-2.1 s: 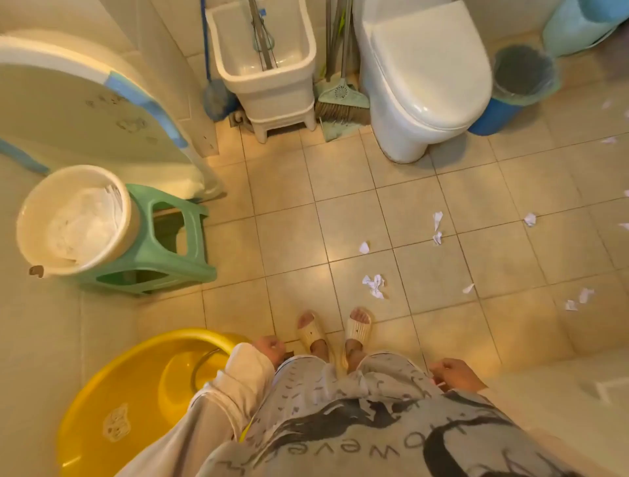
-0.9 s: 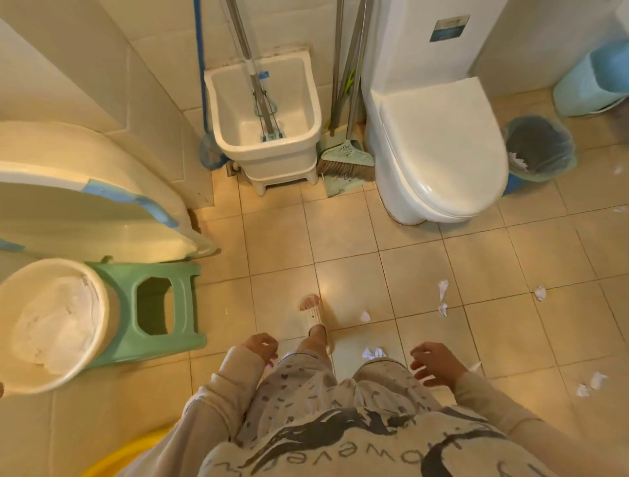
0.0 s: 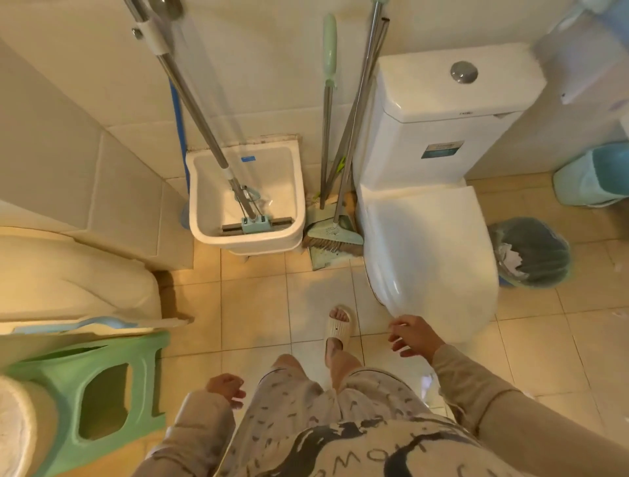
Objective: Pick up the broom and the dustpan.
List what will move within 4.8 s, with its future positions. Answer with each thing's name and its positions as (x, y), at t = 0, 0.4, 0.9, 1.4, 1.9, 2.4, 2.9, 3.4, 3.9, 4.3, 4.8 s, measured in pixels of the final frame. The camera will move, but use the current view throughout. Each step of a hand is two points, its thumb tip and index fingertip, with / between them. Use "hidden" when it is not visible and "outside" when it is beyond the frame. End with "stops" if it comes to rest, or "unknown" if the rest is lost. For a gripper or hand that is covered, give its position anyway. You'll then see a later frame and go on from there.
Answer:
green broom with metal handle: (335, 230) (335, 230) (335, 230) (335, 230) (335, 233) (335, 240) (339, 245) (317, 247) (329, 259) (338, 317) (351, 378)
green long-handled dustpan: (329, 251) (329, 251) (329, 251) (329, 251) (328, 159) (329, 184) (333, 205) (273, 185) (258, 230) (263, 289) (267, 356)
left hand: (238, 387)/(237, 389) (271, 301)/(275, 304) (299, 59)/(309, 66) (318, 60)/(339, 37) (319, 82)/(324, 73) (331, 108)/(332, 109) (344, 148)/(338, 149) (271, 156)/(278, 144) (306, 203)/(311, 208) (311, 275)/(323, 260) (298, 338)/(309, 326)
right hand: (393, 330)/(388, 329) (395, 297)/(391, 300) (360, 124)/(357, 127) (368, 40)/(363, 38) (387, 22)/(370, 45) (361, 101)/(362, 88) (366, 160)/(380, 154) (311, 177)/(308, 173) (285, 263)/(284, 267) (292, 342)/(280, 346) (266, 400)/(255, 400)

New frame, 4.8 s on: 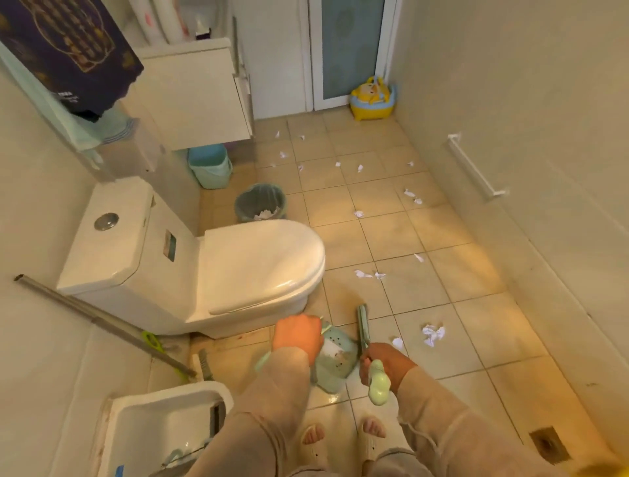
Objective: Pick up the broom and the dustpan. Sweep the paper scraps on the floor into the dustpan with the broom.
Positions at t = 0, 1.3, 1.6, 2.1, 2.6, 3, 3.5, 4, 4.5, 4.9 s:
green broom with metal handle: (363, 328) (398, 374) (405, 366) (414, 365) (439, 345) (487, 326) (437, 343) (438, 329) (419, 345) (409, 291)
green long-handled dustpan: (334, 358) (374, 361) (381, 362) (400, 362) (420, 357) (439, 346) (437, 348) (424, 346) (415, 343) (401, 296)
large crumpled white paper scrap: (432, 334) (432, 334) (432, 334) (432, 334) (432, 334) (432, 334) (405, 344) (391, 354) (390, 351) hidden
left hand: (315, 329)/(307, 325) (374, 315)/(368, 306) (376, 310)/(370, 305) (383, 315)/(373, 305) (399, 309)/(385, 301) (419, 309)/(404, 302) (421, 307)/(407, 302) (414, 310)/(405, 307) (405, 293)/(393, 288) (382, 261)/(368, 259)
right hand: (369, 357)/(366, 359) (438, 410)/(439, 404) (459, 422)/(460, 424) (468, 430)/(455, 435) (542, 416)/(548, 419) (536, 409)/(532, 412) (566, 430)/(581, 431) (497, 412)/(490, 415) (510, 446)/(514, 447) (510, 357)/(517, 353)

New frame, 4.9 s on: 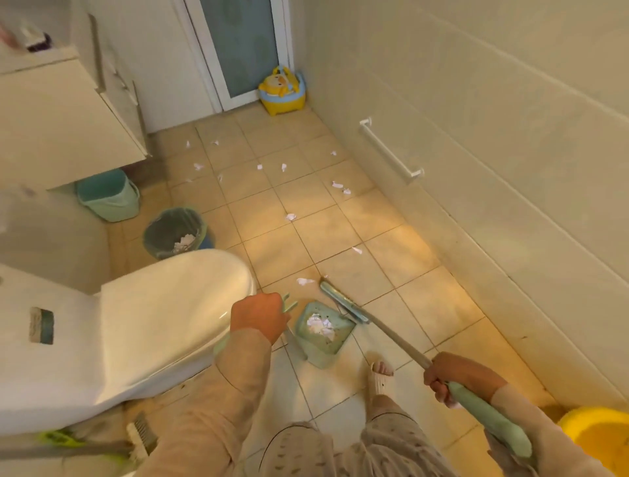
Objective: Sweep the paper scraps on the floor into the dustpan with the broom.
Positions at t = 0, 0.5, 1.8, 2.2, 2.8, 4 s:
green broom with metal handle: (346, 302) (348, 224) (362, 252) (393, 215) (410, 186) (370, 177)
green long-handled dustpan: (322, 331) (330, 287) (328, 277) (354, 236) (370, 210) (344, 199)
left hand: (287, 306)/(273, 304) (289, 282)/(275, 289) (293, 254)/(281, 255) (321, 215)/(309, 216) (340, 196)/(328, 197) (310, 181)/(297, 184)
right hand: (436, 386)/(439, 387) (406, 262)/(408, 260) (443, 314)/(457, 306) (464, 270)/(472, 264) (454, 227)/(457, 222) (438, 228)/(448, 210)

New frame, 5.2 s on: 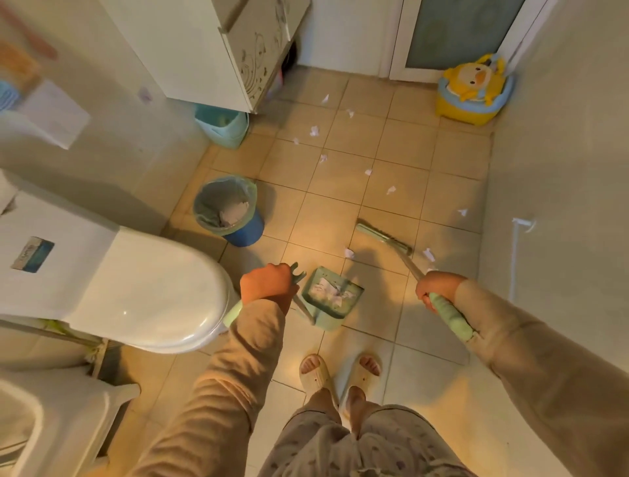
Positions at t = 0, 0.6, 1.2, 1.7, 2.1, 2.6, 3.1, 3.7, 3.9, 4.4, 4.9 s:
green broom with metal handle: (385, 239) (360, 290) (385, 280) (484, 254) (511, 256) (448, 250) (447, 244) (416, 246) (428, 238) (450, 203) (499, 148)
green long-handled dustpan: (330, 296) (327, 303) (332, 296) (411, 265) (420, 254) (414, 246) (405, 247) (394, 240) (391, 236) (395, 211) (462, 164)
crumpled white paper scrap: (349, 254) (334, 281) (394, 257) (443, 237) (443, 237) hidden hidden hidden hidden hidden hidden
left hand: (295, 278)/(279, 271) (294, 275)/(280, 267) (301, 273)/(287, 262) (367, 226)/(354, 215) (388, 213)/(380, 203) (387, 209)/(378, 202) (386, 208)/(378, 200) (383, 202)/(376, 195) (374, 195)/(364, 188) (370, 175)/(356, 170) (432, 129)/(415, 127)
right hand: (422, 297)/(424, 295) (452, 396)/(459, 395) (455, 412)/(474, 422) (522, 381)/(545, 388) (514, 322)/(522, 321) (497, 351)/(505, 348) (509, 363)/(521, 362) (472, 361)/(483, 360) (470, 356)/(483, 358) (463, 310)/(476, 308) (534, 240)/(557, 232)

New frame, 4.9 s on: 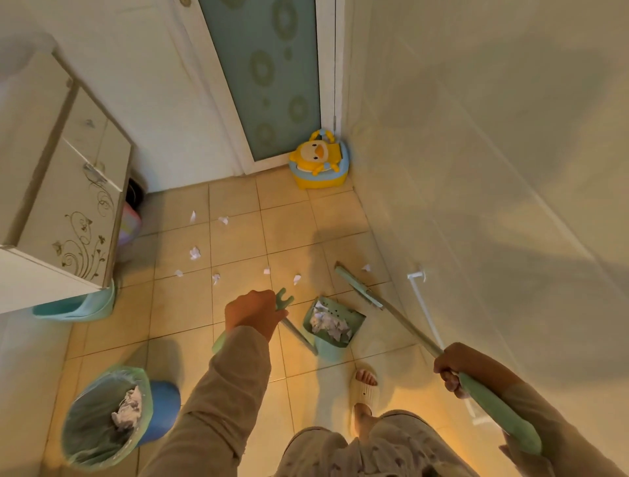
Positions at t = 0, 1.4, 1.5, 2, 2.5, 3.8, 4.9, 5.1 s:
green broom with metal handle: (359, 286) (330, 256) (333, 251) (329, 265) (292, 248) (280, 237) (250, 273) (249, 255)
green long-handled dustpan: (332, 325) (310, 281) (307, 284) (288, 299) (275, 293) (281, 280) (249, 301) (246, 297)
small white paper scrap: (297, 279) (297, 279) (297, 279) (297, 279) (297, 279) (259, 271) hidden hidden
left hand: (285, 304)/(268, 303) (278, 270)/(264, 268) (275, 273)/(263, 271) (251, 285)/(247, 286) (232, 284)/(217, 285) (237, 304)/(222, 314) (214, 315)/(203, 324) (209, 305)/(195, 315)
right hand: (437, 375)/(452, 386) (421, 322)/(434, 312) (417, 321)/(431, 313) (379, 321)/(378, 317) (377, 278)/(381, 269) (353, 208)/(358, 195) (354, 244)/(351, 235) (349, 251)/(348, 241)

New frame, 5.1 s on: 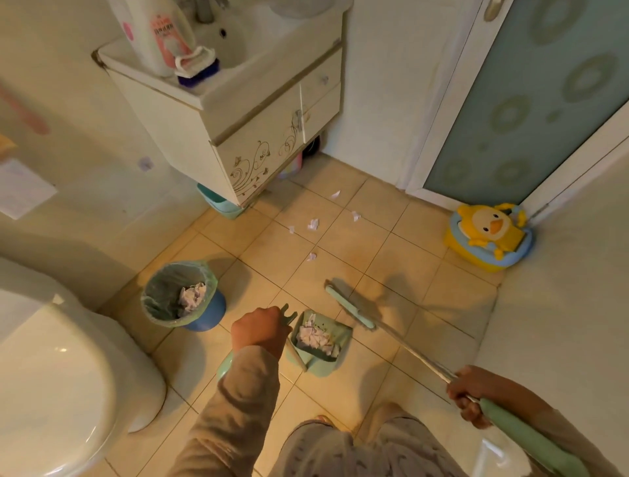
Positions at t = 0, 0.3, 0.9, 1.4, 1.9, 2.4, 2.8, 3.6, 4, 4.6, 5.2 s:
green broom with metal handle: (351, 306) (371, 277) (421, 215) (394, 170) (366, 148) (372, 164) (387, 157) (364, 139) (384, 151) (364, 151) (379, 171)
green long-handled dustpan: (319, 341) (342, 307) (403, 246) (387, 206) (377, 184) (382, 176) (387, 179) (377, 173) (382, 177) (383, 187) (382, 190)
crumpled white paper scrap: (313, 224) (313, 224) (313, 224) (313, 224) (313, 224) (313, 224) (313, 224) (365, 143) hidden hidden hidden
left hand: (287, 321)/(272, 317) (303, 295)/(284, 295) (362, 254)/(344, 265) (350, 213)/(337, 223) (355, 196)/(344, 205) (361, 189)/(351, 196) (357, 186)/(347, 195) (357, 180)/(348, 190) (356, 180)/(345, 190) (364, 193)/(356, 205) (360, 196)/(353, 208)
right hand: (450, 399)/(460, 395) (453, 351)/(461, 348) (502, 251)/(514, 241) (470, 188)/(477, 178) (424, 150)/(423, 145) (431, 150)/(427, 157) (443, 126)/(448, 115) (402, 140)/(406, 136) (423, 117)/(427, 110) (407, 146)/(406, 146) (433, 139)/(437, 131)

